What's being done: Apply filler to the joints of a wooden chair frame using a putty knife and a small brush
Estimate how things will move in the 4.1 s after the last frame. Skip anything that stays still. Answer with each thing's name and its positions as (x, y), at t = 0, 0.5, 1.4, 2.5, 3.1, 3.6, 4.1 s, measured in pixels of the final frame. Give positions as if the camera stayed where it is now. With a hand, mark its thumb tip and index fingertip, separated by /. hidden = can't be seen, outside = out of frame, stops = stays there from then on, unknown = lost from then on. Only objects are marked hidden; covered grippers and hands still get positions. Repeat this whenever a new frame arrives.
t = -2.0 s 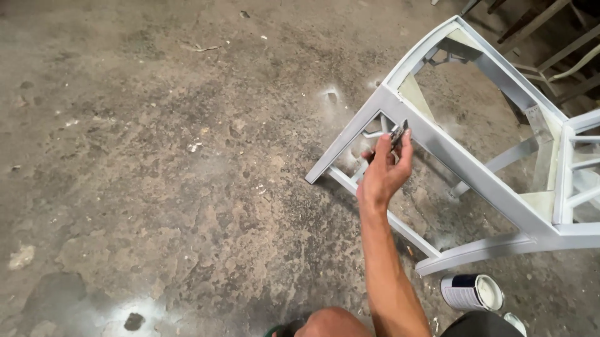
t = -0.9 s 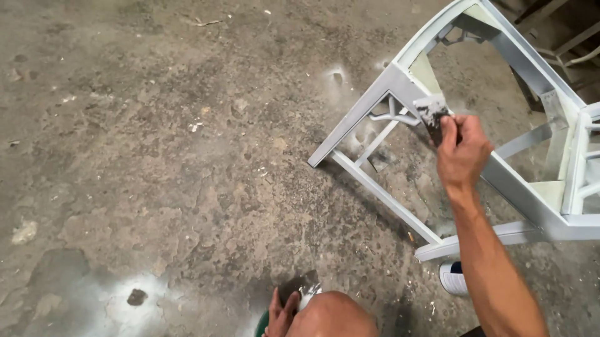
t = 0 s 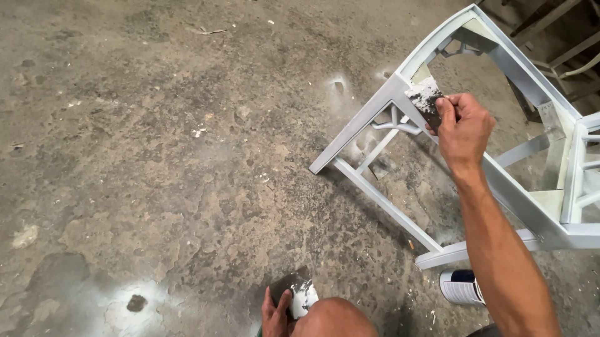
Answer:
wide metal scraper blade with filler: (294, 294) (296, 293) (365, 209) (479, 258) (532, 308) (535, 307) (493, 309)
small narrow putty knife: (427, 99) (422, 86) (401, 221) (483, 304) (546, 335) (498, 332) outside
left hand: (287, 290)/(282, 284) (287, 289)/(282, 283) (360, 203)/(348, 191) (504, 258)/(471, 228) (543, 309)/(543, 293) (546, 309)/(545, 294) (503, 301)/(495, 294)
right hand: (443, 99)/(440, 105) (443, 81)/(439, 91) (411, 246)/(395, 217) (485, 317)/(482, 290) outside/(542, 326) outside/(489, 333) outside/(525, 335)

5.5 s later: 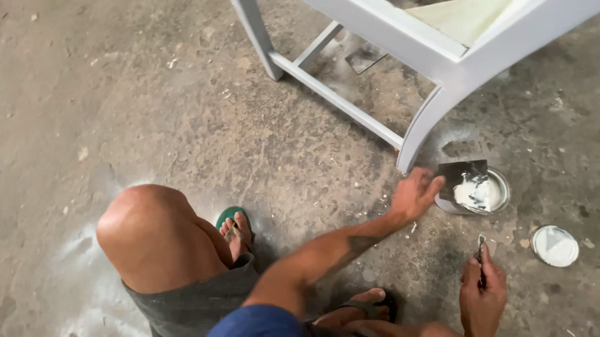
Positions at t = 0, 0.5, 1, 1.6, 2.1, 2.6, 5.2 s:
white wooden chair frame: (398, 37) (398, 37) (398, 37) (398, 37) (398, 37) (398, 37) outside
small narrow putty knife: (481, 255) (434, 236) (408, 234) (396, 236) (439, 219) (513, 189) hidden
left hand: (441, 177)/(432, 175) (364, 138)/(381, 113) (351, 149)/(375, 116) (285, 79)/(277, 51) (271, 23)/(272, 29) outside outside
right hand: (473, 263)/(483, 247) (428, 247)/(437, 232) (403, 246)/(409, 229) (392, 241)/(397, 225) unknown

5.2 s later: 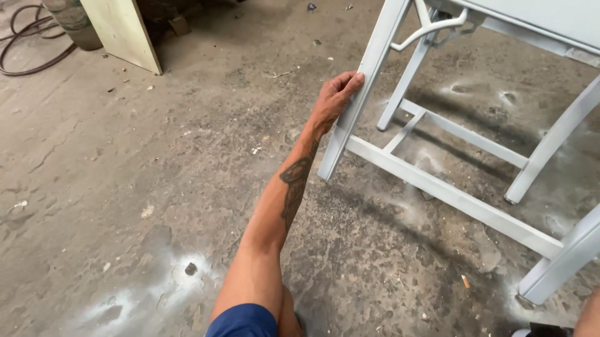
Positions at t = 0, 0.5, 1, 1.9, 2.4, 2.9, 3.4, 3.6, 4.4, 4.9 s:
white wooden chair frame: (497, 84) (534, 64) (545, 57) (549, 57) (543, 51) (545, 50) (548, 61) (556, 57) (495, 127) (470, 156)
left hand: (361, 73)/(364, 84) (359, 63)/(355, 90) (357, 66)/(349, 89) (365, 66)/(367, 97) (519, 190)/(520, 193) (484, 130)/(498, 117) (393, 64)/(373, 60) (392, 67)/(373, 62) unknown

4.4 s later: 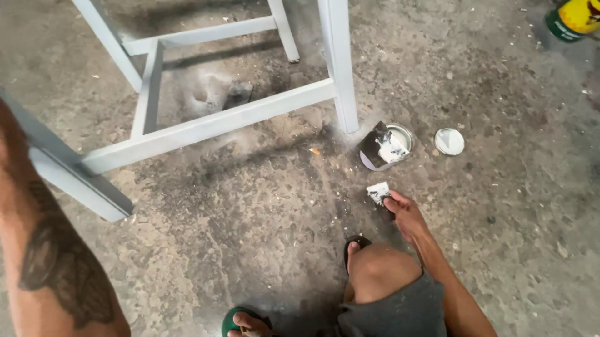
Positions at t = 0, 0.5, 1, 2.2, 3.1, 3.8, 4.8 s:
white wooden chair frame: (174, 24) (199, 66) (197, 54) (167, 20) (163, 85) (154, 49) (151, 25)
wide metal scraper blade with filler: (382, 145) (382, 145) (388, 144) (257, 43) (210, 37) (206, 24) (213, 35)
small narrow putty knife: (381, 196) (382, 179) (383, 180) (276, 97) (395, 96) (261, 31) (248, 31)
right hand: (385, 199)/(387, 188) (382, 163)/(370, 170) (380, 161)/(382, 180) (268, 59)/(270, 86) (393, 97)/(395, 104) (264, 51)/(256, 25) (247, 52)/(239, 25)

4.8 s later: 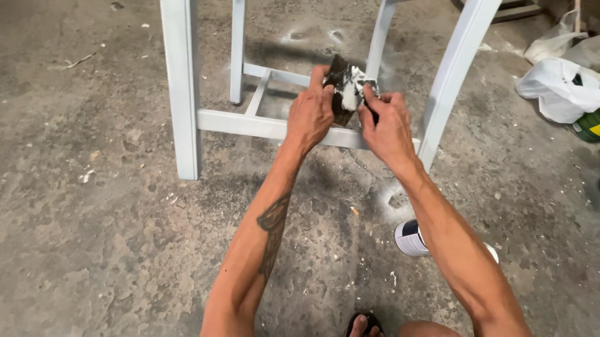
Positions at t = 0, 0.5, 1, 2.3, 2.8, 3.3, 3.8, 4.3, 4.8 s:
white wooden chair frame: (309, 66) (291, 96) (285, 100) (281, 104) (285, 97) (289, 95) stops
wide metal scraper blade with filler: (345, 89) (340, 82) (343, 80) (343, 83) (340, 77) (344, 76) stops
small narrow putty knife: (370, 96) (460, 156) (444, 148) (442, 146) (445, 144) (464, 147) (444, 155) (439, 156) (452, 167)
left hand: (329, 87)/(332, 75) (317, 89)/(320, 80) (321, 84)/(318, 79) (319, 89)/(323, 89) (320, 81)/(318, 69) (322, 87)/(322, 74) (324, 85)/(325, 75) (323, 86)/(323, 75) (324, 78)/(320, 66)
right hand: (362, 110)/(364, 89) (462, 174)/(457, 151) (458, 162)/(436, 148) (453, 161)/(435, 146) (456, 160)/(436, 145) (465, 167)/(460, 144) (448, 166)/(445, 150) (447, 169)/(438, 149) (450, 176)/(449, 172)

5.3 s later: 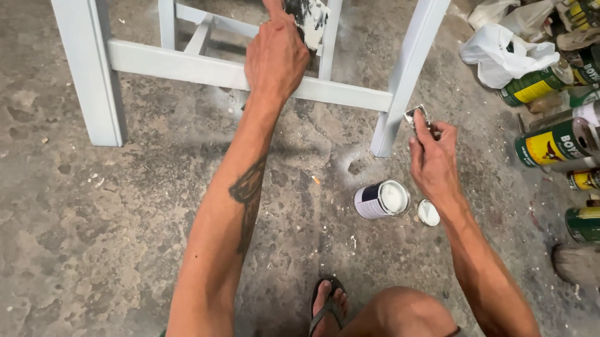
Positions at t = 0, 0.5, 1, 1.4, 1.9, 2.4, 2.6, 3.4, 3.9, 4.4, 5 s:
white wooden chair frame: (239, 47) (238, 47) (240, 41) (240, 52) (237, 55) (240, 45) (239, 42) (238, 24) outside outside outside
wide metal scraper blade with filler: (308, 22) (307, 23) (306, 20) (314, 30) (311, 36) (310, 26) (307, 19) (294, 12) (302, 4) outside (148, 96)
small narrow putty knife: (418, 120) (408, 112) (411, 117) (404, 162) (396, 156) (400, 149) (402, 136) (404, 112) (347, 32) (353, 29) (359, 29)
left hand: (282, 36)/(279, 14) (282, 34)/(280, 8) (281, 35)/(281, 15) (283, 34)/(291, 36) (286, 30)/(286, 41) (284, 27)/(286, 33) (282, 13)/(278, 12) (285, 32)/(275, 11) (284, 16)/(279, 8) outside outside
right hand: (412, 141)/(416, 113) (398, 131)/(397, 103) (397, 137)/(401, 110) (395, 178)/(400, 155) (388, 172)/(392, 150) (390, 165)/(396, 142) (394, 152)/(400, 128) (400, 132)/(406, 102) (343, 56)/(347, 21) (343, 49)/(352, 15) (346, 51)/(360, 16)

